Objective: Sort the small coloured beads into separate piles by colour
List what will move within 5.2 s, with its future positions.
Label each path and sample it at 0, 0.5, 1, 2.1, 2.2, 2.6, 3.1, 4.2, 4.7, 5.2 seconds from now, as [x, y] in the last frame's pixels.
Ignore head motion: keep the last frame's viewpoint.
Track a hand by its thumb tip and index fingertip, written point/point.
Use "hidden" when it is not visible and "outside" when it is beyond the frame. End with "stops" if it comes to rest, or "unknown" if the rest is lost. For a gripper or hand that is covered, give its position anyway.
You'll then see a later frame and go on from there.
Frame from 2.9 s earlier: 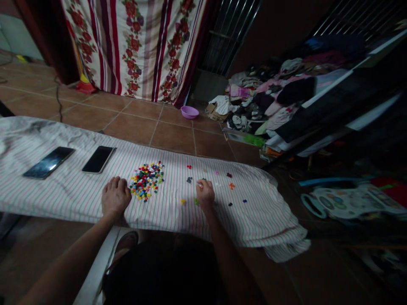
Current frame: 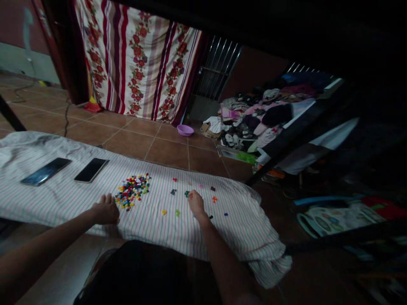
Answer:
yellow bead: hidden hidden hidden [135, 204] [135, 203] [139, 201] [166, 200] [163, 210] [163, 209] hidden
right hand: [192, 199]/[188, 197] [191, 199]/[187, 199] [163, 211]/[157, 210] [137, 207]/[134, 205] [136, 207]/[135, 205] [140, 205]/[139, 203] [165, 203]/[163, 200] [163, 213]/[160, 208] [159, 209]/[160, 205] [129, 207]/[126, 203]

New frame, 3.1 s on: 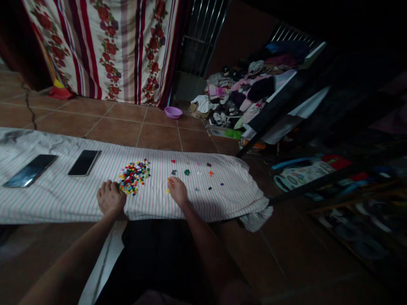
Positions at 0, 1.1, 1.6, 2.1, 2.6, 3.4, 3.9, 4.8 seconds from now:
yellow bead: [169, 180] [167, 189] [167, 189] hidden hidden hidden hidden hidden
yellow bead: hidden hidden hidden hidden [133, 189] [135, 184] [165, 182] [167, 189]
right hand: [169, 183]/[166, 181] [167, 192]/[164, 189] [163, 189]/[163, 186] [134, 192]/[130, 189] [134, 191]/[130, 188] [136, 188]/[134, 187] [167, 185]/[162, 183] [167, 193]/[165, 187]

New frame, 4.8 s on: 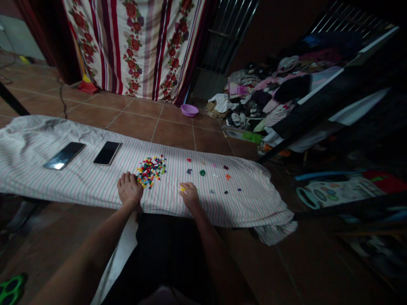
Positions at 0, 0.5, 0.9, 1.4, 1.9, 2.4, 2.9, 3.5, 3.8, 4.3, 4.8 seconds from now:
tan bead: hidden hidden hidden hidden hidden hidden [143, 179] [148, 178] [168, 175] [203, 166] [206, 162]
right hand: [181, 192]/[179, 185] [181, 190]/[179, 184] [178, 186]/[177, 182] [150, 188]/[145, 185] [148, 186]/[144, 184] [144, 184]/[142, 183] [146, 181]/[143, 181] [149, 181]/[148, 179] [169, 180]/[166, 177] [201, 168]/[199, 166] [208, 163]/[204, 161]

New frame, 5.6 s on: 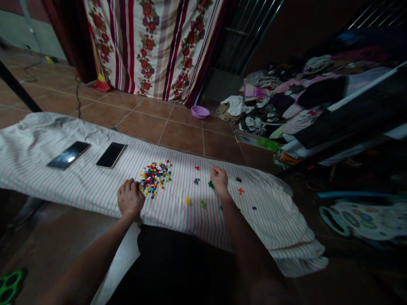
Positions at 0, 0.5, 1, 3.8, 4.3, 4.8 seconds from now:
right hand: [214, 173]/[209, 169] [159, 192]/[153, 189] [151, 186]/[149, 188] [213, 173]/[210, 168] [161, 181]/[157, 178] [152, 178]/[148, 176]

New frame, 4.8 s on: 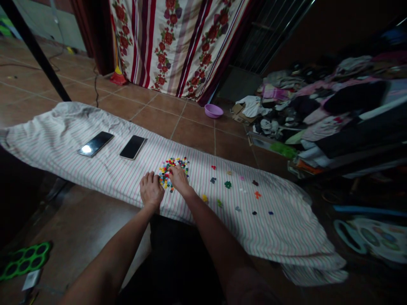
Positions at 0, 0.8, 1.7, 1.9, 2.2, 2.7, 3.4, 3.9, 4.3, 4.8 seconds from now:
white bead: hidden [169, 168] [205, 177] [228, 186] [246, 195] [243, 192] [243, 192] hidden hidden hidden
right hand: [170, 174]/[166, 171] [169, 172]/[166, 170] [206, 179]/[203, 177] [230, 188]/[227, 184] [247, 199]/[244, 193] [244, 196]/[242, 191] [243, 194]/[239, 189] [231, 191]/[227, 184] [186, 186]/[181, 182] [177, 175]/[177, 173]

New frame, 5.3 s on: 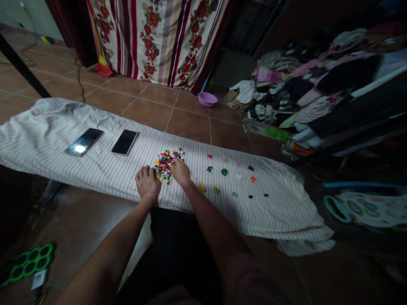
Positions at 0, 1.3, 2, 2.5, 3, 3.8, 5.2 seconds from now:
white bead: [172, 163] [240, 180] [239, 175] [237, 176] [237, 176] hidden hidden
right hand: [173, 166]/[170, 164] [241, 184]/[238, 177] [240, 182]/[237, 174] [239, 179]/[235, 174] [239, 179]/[234, 175] [187, 170]/[183, 169] [171, 166]/[167, 166]

